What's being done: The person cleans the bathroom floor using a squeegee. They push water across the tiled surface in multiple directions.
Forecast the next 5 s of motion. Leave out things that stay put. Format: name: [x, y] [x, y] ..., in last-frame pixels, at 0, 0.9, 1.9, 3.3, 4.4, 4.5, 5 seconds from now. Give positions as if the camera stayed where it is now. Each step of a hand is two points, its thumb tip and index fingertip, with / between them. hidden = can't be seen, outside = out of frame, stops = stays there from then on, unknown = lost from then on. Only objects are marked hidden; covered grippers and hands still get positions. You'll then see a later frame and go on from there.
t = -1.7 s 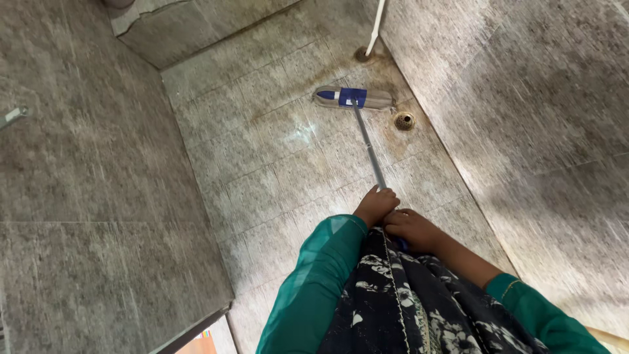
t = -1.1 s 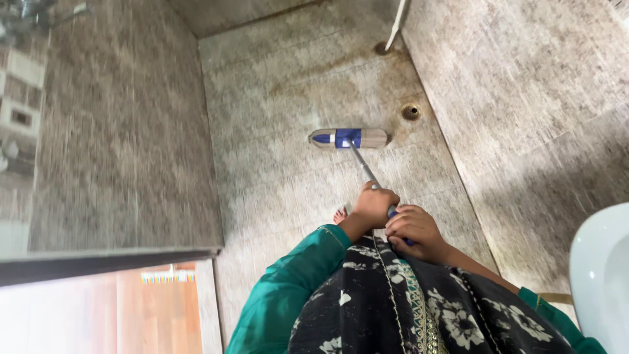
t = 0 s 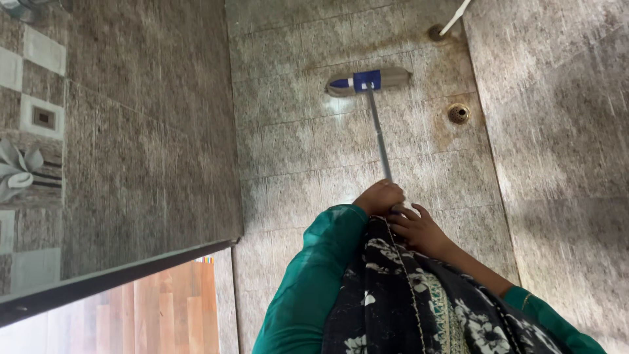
blue flat mop with grey handle: [378, 131] [363, 240] [336, 143] [326, 217] [310, 238] [313, 257] [312, 250]
left hand: [397, 210]/[397, 207] [415, 298]/[413, 290] [370, 216]/[367, 211] [377, 292]/[374, 288] [365, 301]/[361, 293] [372, 317]/[367, 308] [369, 329]/[367, 319]
right hand: [396, 244]/[390, 229] [419, 331]/[426, 332] [359, 246]/[358, 239] [381, 303]/[376, 297] [357, 346]/[358, 341] outside outside/[373, 351]

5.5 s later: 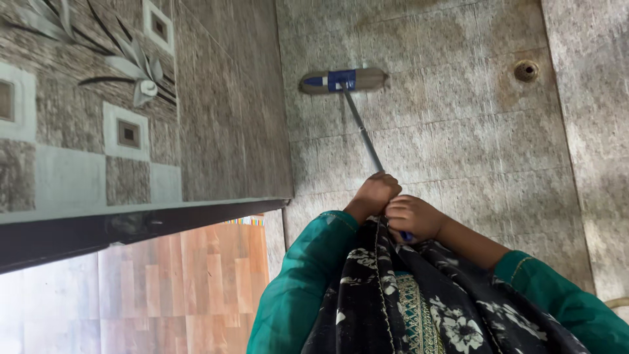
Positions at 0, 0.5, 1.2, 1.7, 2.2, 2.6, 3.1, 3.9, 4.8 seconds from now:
blue flat mop with grey handle: [361, 126] [379, 157] [390, 187] [344, 99] [391, 153] [452, 213] [424, 146] [433, 149] [455, 113]
left hand: [392, 198]/[393, 196] [416, 218]/[415, 214] [451, 265]/[447, 256] [373, 165]/[373, 161] [422, 212]/[425, 202] [492, 275]/[500, 263] [464, 221]/[465, 211] [464, 214]/[463, 207] [489, 197]/[489, 192]
right hand: [394, 233]/[394, 226] [422, 258]/[423, 253] [447, 288]/[446, 280] [374, 192]/[379, 189] [427, 243]/[430, 239] [502, 317]/[513, 316] [463, 250]/[477, 249] [473, 247]/[480, 250] [494, 221]/[506, 221]

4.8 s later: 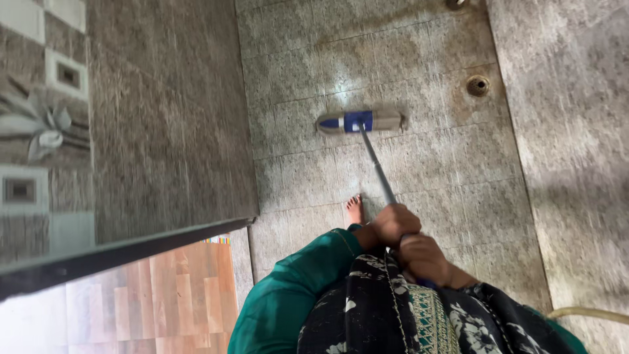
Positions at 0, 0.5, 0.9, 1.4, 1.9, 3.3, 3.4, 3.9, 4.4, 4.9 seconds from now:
blue flat mop with grey handle: [374, 157] [377, 105] [397, 173] [399, 198] [395, 107] [415, 158] [415, 137] [401, 84] [403, 161] [390, 187]
left hand: [413, 236]/[413, 232] [401, 187]/[398, 184] [427, 236]/[427, 232] [446, 268]/[443, 263] [434, 181]/[430, 177] [464, 238]/[459, 235] [457, 220]/[454, 215] [418, 167]/[416, 164] [442, 223]/[441, 219] [455, 254]/[453, 254]
right hand: [399, 270]/[410, 269] [392, 217]/[395, 213] [424, 276]/[435, 277] [444, 316]/[453, 312] [429, 206]/[435, 204] [457, 271]/[461, 266] [456, 250]/[458, 246] [420, 200]/[410, 190] [446, 264]/[449, 260] [457, 315]/[466, 307]

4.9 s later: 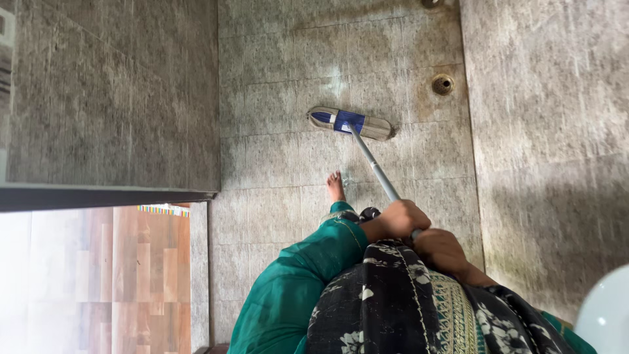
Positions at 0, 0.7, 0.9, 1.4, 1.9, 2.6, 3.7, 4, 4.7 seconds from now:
blue flat mop with grey handle: [370, 156] [364, 84] [366, 100] [364, 175] [356, 134] [352, 108] [333, 113] [327, 80] [345, 175]
left hand: [425, 228]/[423, 228] [380, 159]/[383, 155] [380, 173]/[386, 169] [402, 236]/[402, 226] [399, 205]/[396, 200] [376, 178]/[371, 170] [383, 181]/[379, 174] [342, 159]/[345, 155] [383, 221]/[381, 218]
right hand: [419, 270]/[428, 266] [387, 192]/[377, 169] [391, 211]/[379, 191] [409, 261]/[411, 257] [402, 233]/[398, 227] [382, 220]/[366, 198] [357, 204]/[369, 206] [343, 194]/[334, 179] [381, 266]/[389, 261]

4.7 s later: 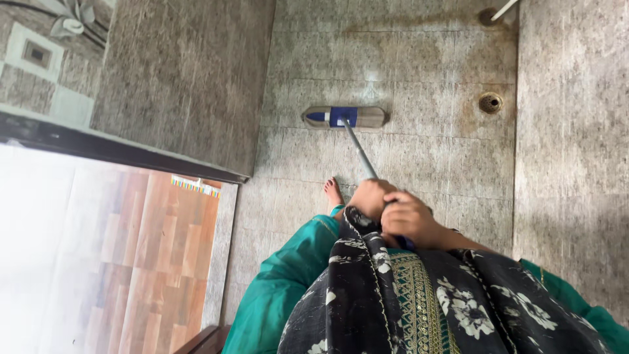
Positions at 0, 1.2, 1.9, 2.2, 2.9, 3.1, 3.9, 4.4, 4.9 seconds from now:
blue flat mop with grey handle: [358, 147] [326, 72] [330, 173] [308, 151] [292, 90] [297, 119] [288, 178] [244, 117] [258, 113]
left hand: [391, 200]/[389, 198] [344, 152]/[345, 142] [374, 249]/[377, 230] [353, 231]/[353, 216] [304, 170]/[309, 164] [317, 183]/[319, 180] [337, 230]/[331, 223] [280, 175]/[280, 170] [209, 247]/[231, 244]
right hand: [379, 232]/[387, 230] [342, 182]/[330, 163] [351, 259]/[362, 259] [320, 242]/[332, 242] [291, 191]/[282, 185] [298, 213]/[295, 206] [300, 258]/[313, 257] [241, 194]/[247, 196] [271, 191]/[273, 192]

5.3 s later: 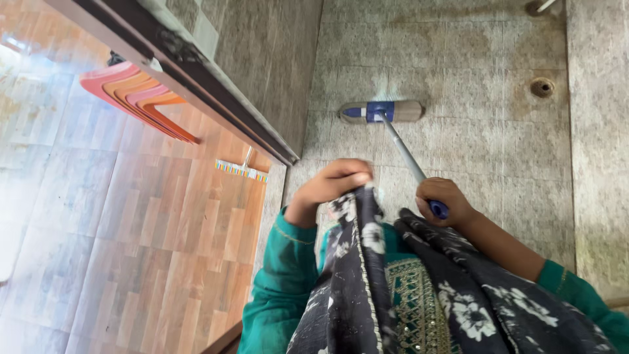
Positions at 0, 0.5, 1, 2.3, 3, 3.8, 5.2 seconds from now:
blue flat mop with grey handle: [400, 145] [429, 143] [413, 92] [483, 134] [482, 71] [513, 217] [561, 195]
left hand: [371, 183]/[375, 188] [465, 248]/[474, 246] [417, 163]/[431, 153] [500, 220]/[505, 210] [478, 155]/[484, 151] [538, 281]/[546, 273] [545, 265]/[555, 258]
right hand: [419, 201]/[425, 204] [460, 196]/[467, 204] [402, 166]/[410, 170] [504, 229]/[511, 225] [478, 178]/[475, 172] [554, 298]/[559, 306] [553, 278]/[557, 283]

